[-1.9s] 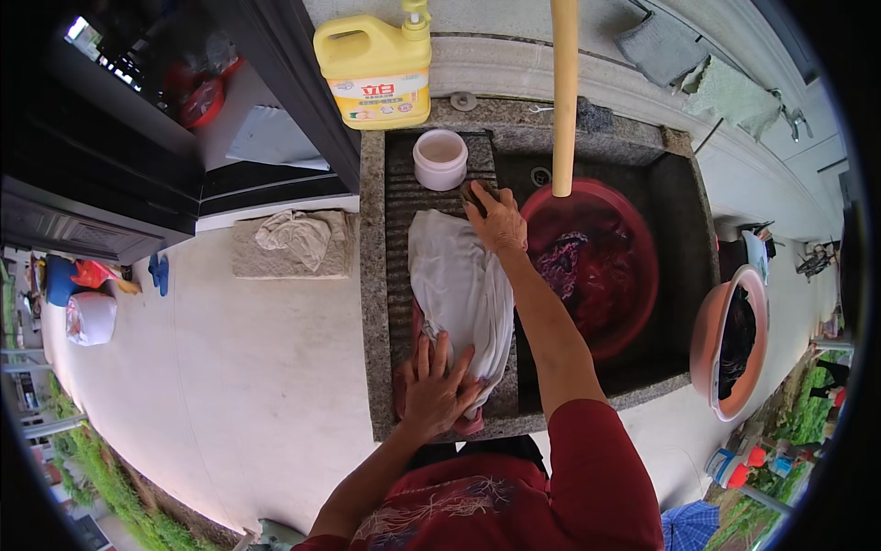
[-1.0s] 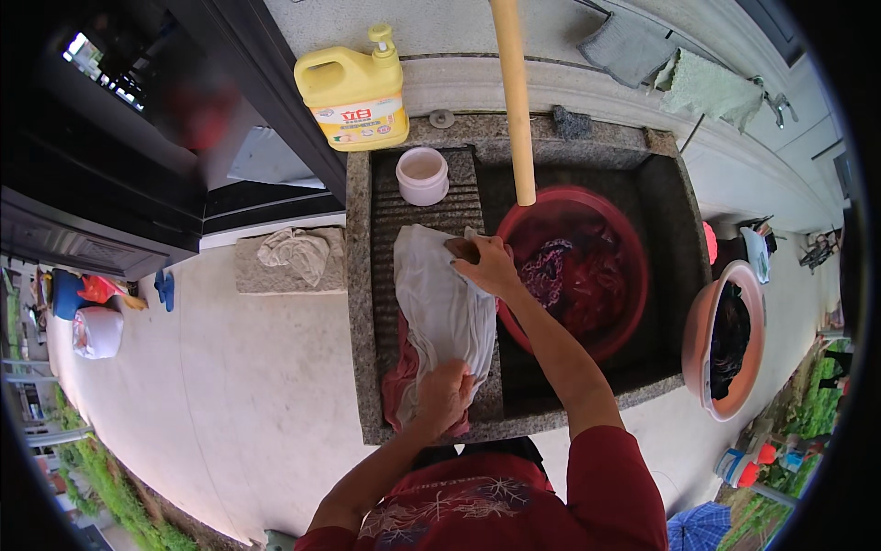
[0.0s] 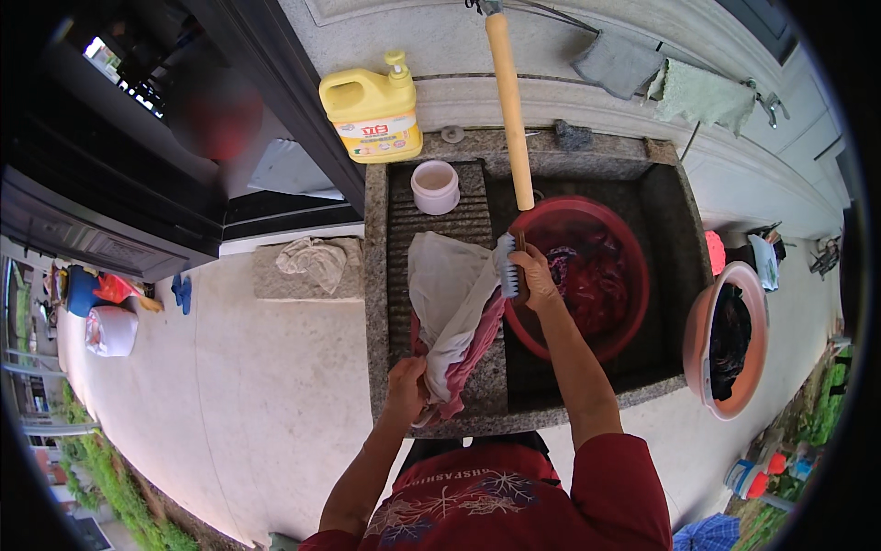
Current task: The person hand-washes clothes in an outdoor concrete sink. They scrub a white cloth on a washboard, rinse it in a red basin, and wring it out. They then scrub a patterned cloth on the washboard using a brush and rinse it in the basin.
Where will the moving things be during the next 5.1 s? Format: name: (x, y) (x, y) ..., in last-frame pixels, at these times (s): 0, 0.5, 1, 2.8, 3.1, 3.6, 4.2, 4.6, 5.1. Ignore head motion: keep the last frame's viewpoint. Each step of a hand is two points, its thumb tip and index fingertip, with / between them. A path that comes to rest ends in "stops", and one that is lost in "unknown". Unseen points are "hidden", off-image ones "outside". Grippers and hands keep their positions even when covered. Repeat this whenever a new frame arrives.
wooden scrub brush: (512, 266) (541, 277) (454, 268) (481, 254) (535, 266) (460, 285) (464, 240) (480, 227) (475, 233)
left hand: (424, 360)/(426, 361) (437, 354)/(431, 348) (429, 350)/(430, 347) (437, 359)/(439, 359) (429, 361)/(433, 362) (430, 362)/(433, 363) (439, 360)/(442, 359) (448, 359)/(449, 356) (449, 363)/(447, 357)
right hand: (512, 254)/(510, 242) (503, 273)/(490, 262) (441, 277)/(436, 246) (465, 261)/(465, 241) (524, 263)/(529, 248) (451, 293)/(446, 275) (452, 254)/(452, 238) (468, 238)/(467, 220) (463, 245)/(457, 226)

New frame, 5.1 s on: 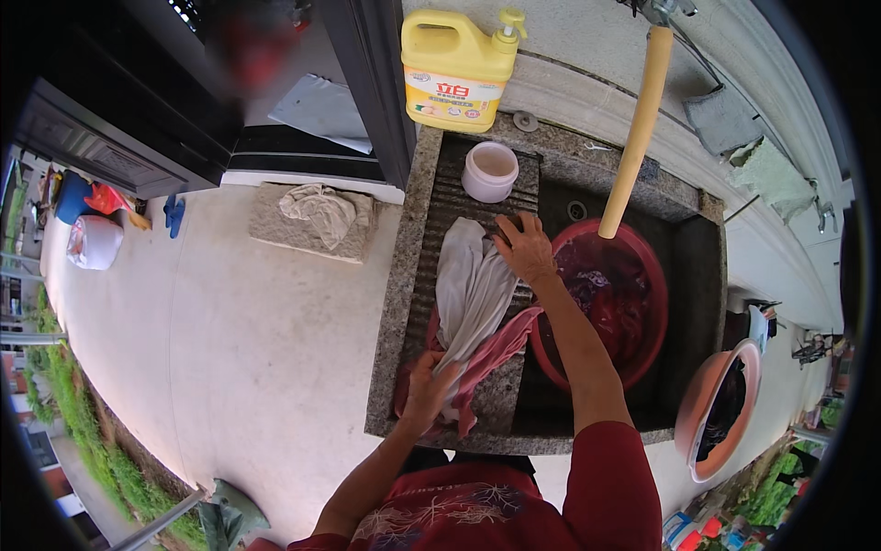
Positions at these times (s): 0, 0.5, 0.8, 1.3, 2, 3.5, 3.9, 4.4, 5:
white and pink garment: (474, 314) (482, 315) (472, 319) (468, 302) (480, 324) (483, 318) (496, 333) (499, 342) (486, 350)
wooden scrub brush: (513, 231) (587, 251) (496, 307) (506, 313) (516, 257) (535, 264) (561, 272) (541, 259) (514, 319)
left hand: (457, 366)/(454, 358) (500, 409)/(509, 371) (495, 421)/(507, 382) (486, 417)/(502, 382) (493, 422)/(515, 390) (460, 349)/(452, 341) (471, 374)/(459, 363) (473, 374)/(465, 370) (463, 371)/(458, 368)
right hand: (497, 240)/(497, 219) (566, 255)/(566, 246) (489, 328)/(483, 296) (450, 336)/(449, 307) (461, 263)/(466, 246) (492, 249)/(490, 239) (533, 276)/(540, 252) (483, 250)/(498, 225) (455, 342)/(454, 312)

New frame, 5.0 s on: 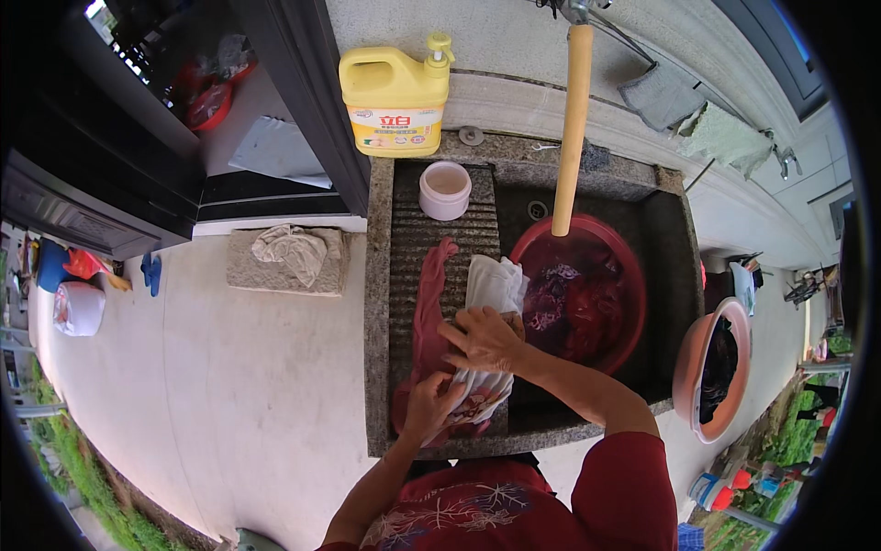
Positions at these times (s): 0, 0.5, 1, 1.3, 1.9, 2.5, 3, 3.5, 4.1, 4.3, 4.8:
white and pink garment: (480, 361) (480, 360) (484, 344) (483, 347) (485, 326) (486, 359) (485, 347) (485, 368) (475, 363) (486, 352) (488, 355)
wooden scrub brush: (504, 328) (509, 334) (538, 280) (527, 275) (508, 346) (512, 303) (532, 312) (505, 291) (484, 304) (508, 263) (503, 269)
left hand: (462, 384)/(456, 382) (460, 385)/(456, 382) (459, 388)/(454, 388) (457, 391)/(453, 390) (461, 386)/(457, 386) (466, 387)/(461, 388) (480, 295)/(465, 284) (472, 340)/(474, 337) (488, 400)/(487, 376) stops
right hand: (451, 357)/(445, 329) (457, 364)/(450, 339) (525, 281)/(546, 264) (513, 277)/(518, 259) (457, 381)/(448, 354) (462, 319)/(462, 288) (519, 319)/(532, 293) (489, 303)/(499, 274) (464, 323)/(466, 299) (487, 270)/(496, 250) (481, 279)/(488, 260)

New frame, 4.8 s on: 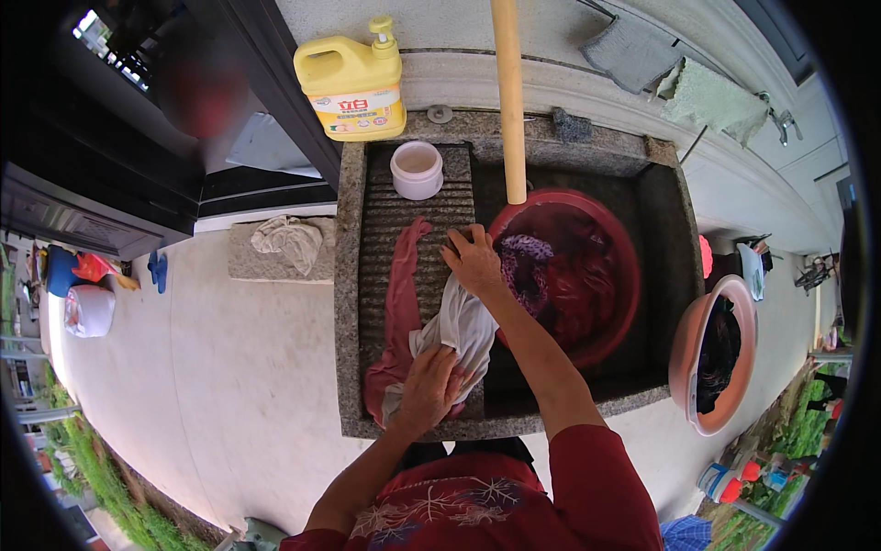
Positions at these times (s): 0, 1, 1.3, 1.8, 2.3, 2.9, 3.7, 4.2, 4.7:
white and pink garment: (452, 333) (463, 348) (464, 345) (467, 347) (463, 346) (452, 335) (463, 322) (458, 345) (432, 360)
wooden scrub brush: (465, 245) (443, 323) (427, 221) (427, 217) (431, 214) (484, 216) (454, 314) (448, 312) (505, 288)
left hand: (457, 376)/(455, 355) (443, 380)/(437, 364) (451, 388)/(444, 373) (460, 394)/(453, 382) (454, 389)/(446, 374) (426, 363)/(423, 353) (450, 376)/(454, 362) (452, 382)/(457, 362) (364, 361)/(350, 340)
right hand: (444, 257)/(450, 237) (405, 351)/(393, 327) (404, 242)/(403, 223) (408, 238)/(407, 217) (411, 227)/(408, 209) (470, 222)/(468, 204) (417, 329)/(399, 310) (415, 329)/(395, 313) (489, 282)/(480, 254)

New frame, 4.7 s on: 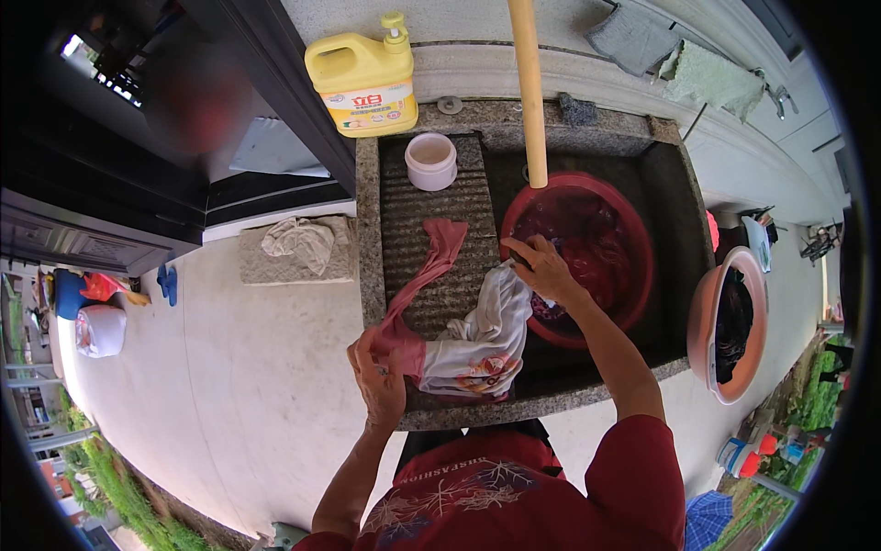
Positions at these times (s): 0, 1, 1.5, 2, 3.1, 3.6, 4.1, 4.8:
white and pink garment: (468, 347) (453, 300) (459, 280) (462, 279) (436, 314) (387, 336) (374, 311) (446, 286)
wooden scrub brush: (531, 273) (453, 262) (503, 257) (546, 286) (516, 279) (466, 313) (428, 327) (535, 264)
left hand: (400, 352)/(385, 333) (429, 336)/(422, 334) (428, 335)/(420, 332) (482, 346)/(477, 322) (421, 331)/(421, 310) (333, 322)/(332, 301) (344, 284)/(342, 252) (476, 361)/(484, 348)
right hand: (515, 268)/(505, 241) (436, 276)/(433, 256) (485, 264)/(483, 248) (542, 271)/(545, 261) (496, 258)/(490, 242) (444, 316)/(432, 287) (405, 319)/(396, 289) (524, 259)/(534, 233)

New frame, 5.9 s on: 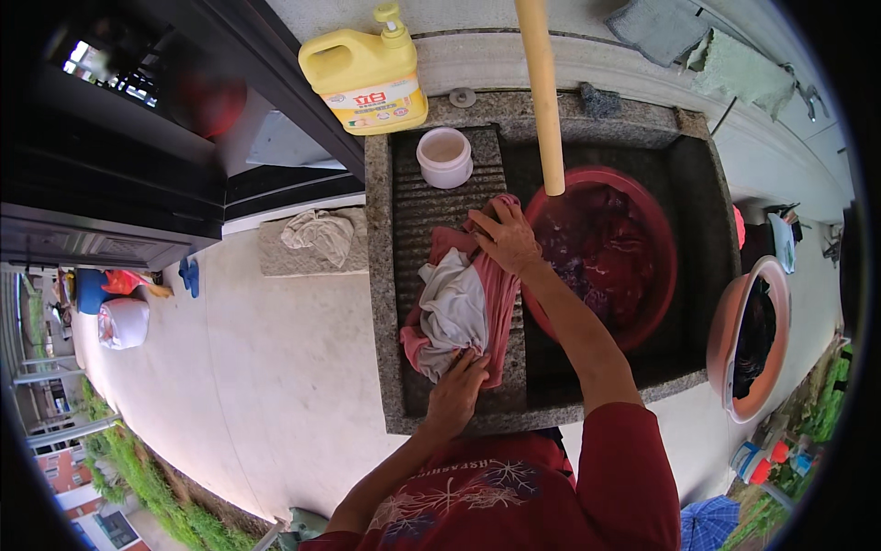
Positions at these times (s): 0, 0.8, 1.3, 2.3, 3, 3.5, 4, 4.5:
white and pink garment: (460, 300) (455, 313) (457, 312) (526, 308) (608, 256) (567, 266) (566, 261) (608, 273)
wooden scrub brush: (496, 225) (475, 280) (446, 194) stops
left hand: (480, 379)/(481, 372) (453, 397)/(455, 390) (458, 404)/(457, 390) (426, 295)/(437, 279) (538, 217)/(543, 212) (543, 229)/(529, 221) (532, 212)/(537, 213) (547, 228)/(563, 235)
right hand: (480, 238)/(471, 215) (466, 297)/(451, 277) (415, 227)/(402, 207) (622, 289)/(624, 258) (651, 212)/(652, 192) (574, 223)/(579, 206) (572, 223)/(567, 223) (566, 221)/(571, 235)

